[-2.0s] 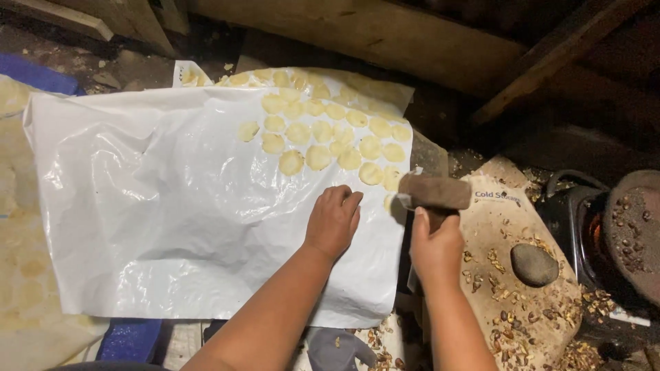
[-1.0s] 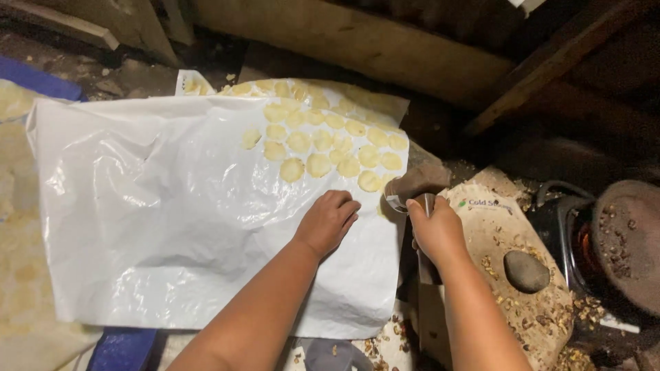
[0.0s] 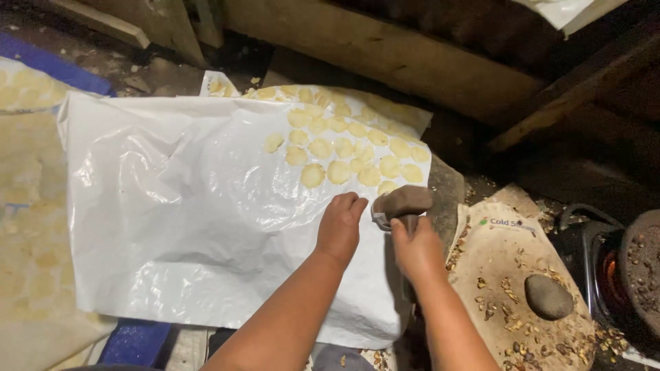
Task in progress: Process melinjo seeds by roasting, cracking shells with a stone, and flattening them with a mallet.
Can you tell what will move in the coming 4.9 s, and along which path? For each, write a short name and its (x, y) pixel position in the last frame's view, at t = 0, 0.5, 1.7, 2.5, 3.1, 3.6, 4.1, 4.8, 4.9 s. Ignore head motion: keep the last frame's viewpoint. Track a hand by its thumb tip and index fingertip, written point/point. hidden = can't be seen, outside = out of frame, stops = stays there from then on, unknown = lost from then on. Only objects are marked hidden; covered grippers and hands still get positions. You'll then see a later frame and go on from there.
mallet with dark wooden handle: (403, 206) (406, 213) (379, 198) (381, 176) (390, 163) (387, 236) (401, 213) (399, 187) (394, 192)
left hand: (355, 211)/(362, 203) (361, 210)/(361, 206) (345, 222)/(349, 216) (329, 193)/(333, 180) (327, 194)/(334, 183) (331, 200)/(336, 181) (353, 180)/(337, 146) (354, 157)/(334, 126) (351, 156)/(337, 128)
right hand: (391, 225)/(409, 232) (401, 224)/(417, 231) (371, 214)/(391, 217) (373, 200)/(397, 203) (375, 190)/(399, 193) (376, 254)/(397, 254) (391, 236)/(401, 242) (395, 207)/(409, 208) (390, 212)/(406, 211)

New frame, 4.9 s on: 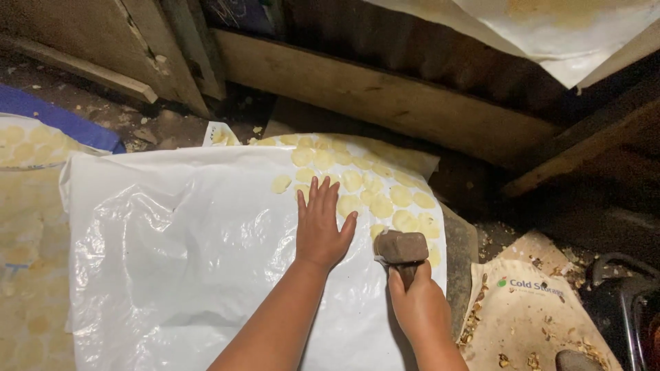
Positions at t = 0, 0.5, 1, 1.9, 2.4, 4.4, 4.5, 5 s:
mallet with dark wooden handle: (401, 250) (405, 272) stops
left hand: (352, 212)/(337, 183) (373, 278)/(374, 252) (381, 295)/(368, 260) (376, 290)/(365, 257) (369, 287)/(360, 255) (373, 292)/(366, 260) stops
right hand: (396, 273)/(416, 269) outside outside outside outside outside outside outside

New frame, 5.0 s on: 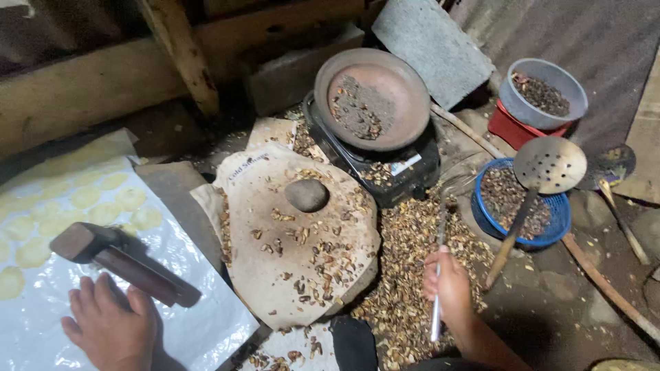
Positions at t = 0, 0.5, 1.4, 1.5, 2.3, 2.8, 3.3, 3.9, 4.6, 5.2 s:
wire strainer with long steel handle: (442, 225) (412, 121) (371, 124) (366, 123) (417, 122) (396, 146) (423, 116) (392, 138) (408, 133) (380, 130)
right hand: (441, 251)/(426, 260) (459, 163)/(460, 141) (427, 144)/(429, 156) (419, 139)/(418, 150) (463, 164)/(456, 157) (452, 170)/(440, 163) (457, 163)/(456, 153) (427, 164)/(418, 160) (460, 164)/(451, 156) (421, 156)/(414, 153)

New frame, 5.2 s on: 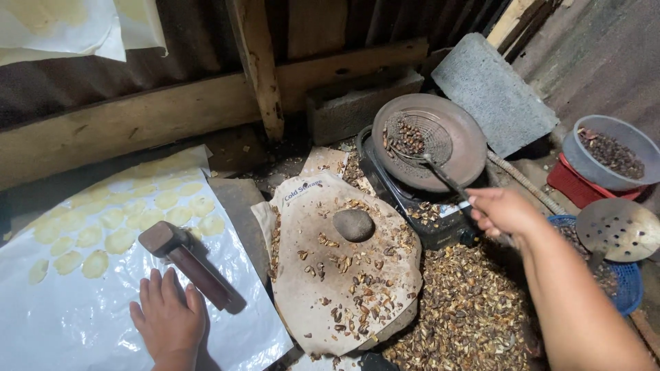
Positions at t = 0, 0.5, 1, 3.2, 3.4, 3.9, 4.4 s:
round grey stone: (354, 225) (354, 225) (354, 225) (354, 225) (354, 225) (351, 223) (401, 250)
wire strainer with long steel handle: (438, 172) (464, 168) (449, 180) (429, 167) stops
handful of roasted melinjo seeds: hidden hidden hidden (414, 148) (417, 149) (324, 252) hidden
right hand: (475, 201)/(467, 197) (498, 213)/(494, 205) (493, 219)/(482, 210) (414, 158)/(421, 149) (423, 158)/(423, 157) (353, 232)/(343, 207) (390, 256)/(391, 234)

